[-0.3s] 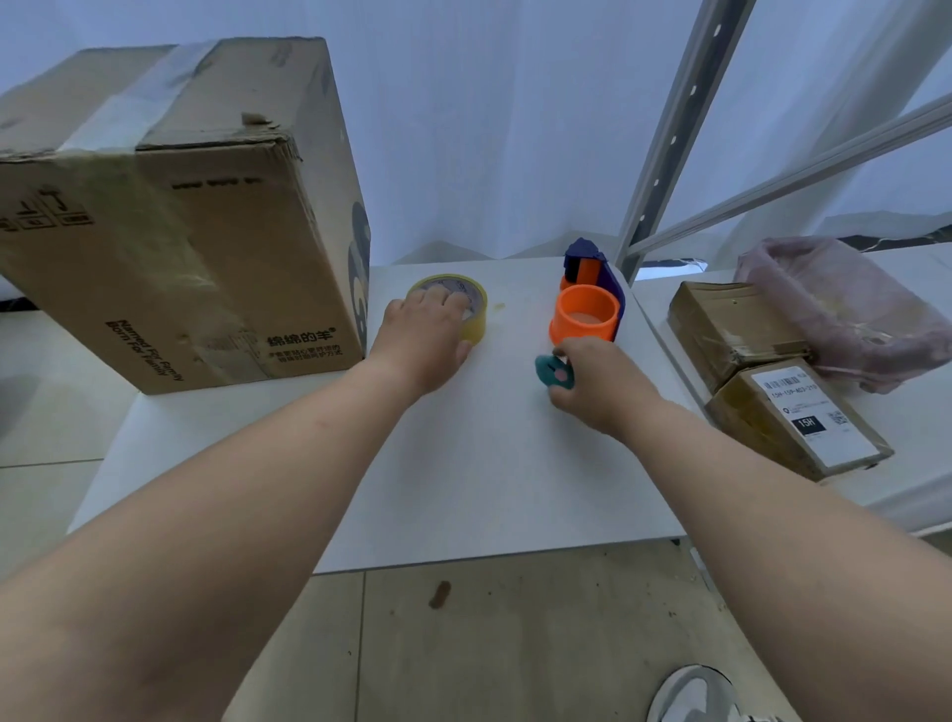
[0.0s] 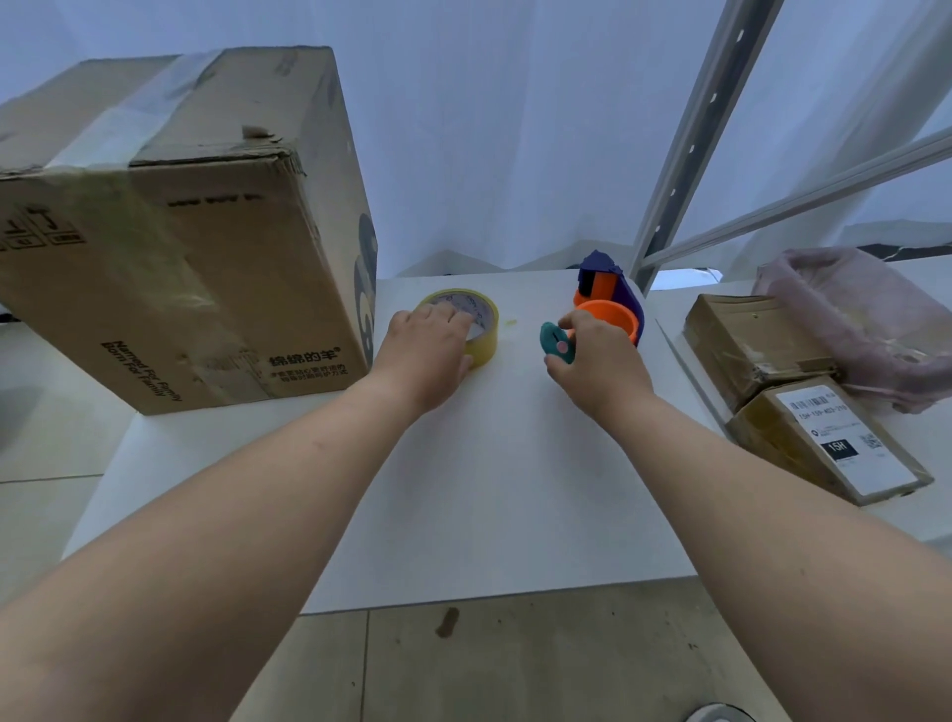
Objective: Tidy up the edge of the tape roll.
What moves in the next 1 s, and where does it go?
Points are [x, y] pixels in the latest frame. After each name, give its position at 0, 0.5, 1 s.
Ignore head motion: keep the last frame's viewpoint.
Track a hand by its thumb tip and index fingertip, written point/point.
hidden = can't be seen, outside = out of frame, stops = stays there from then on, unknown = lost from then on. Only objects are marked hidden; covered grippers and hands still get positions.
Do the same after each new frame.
small teal round cutter: [556, 341] [552, 324] [531, 318]
left hand: [470, 348]/[466, 309] [465, 327]/[461, 320] [465, 318]/[458, 309]
right hand: [552, 351]/[560, 318] [543, 330]/[560, 314] [515, 325]/[540, 312]

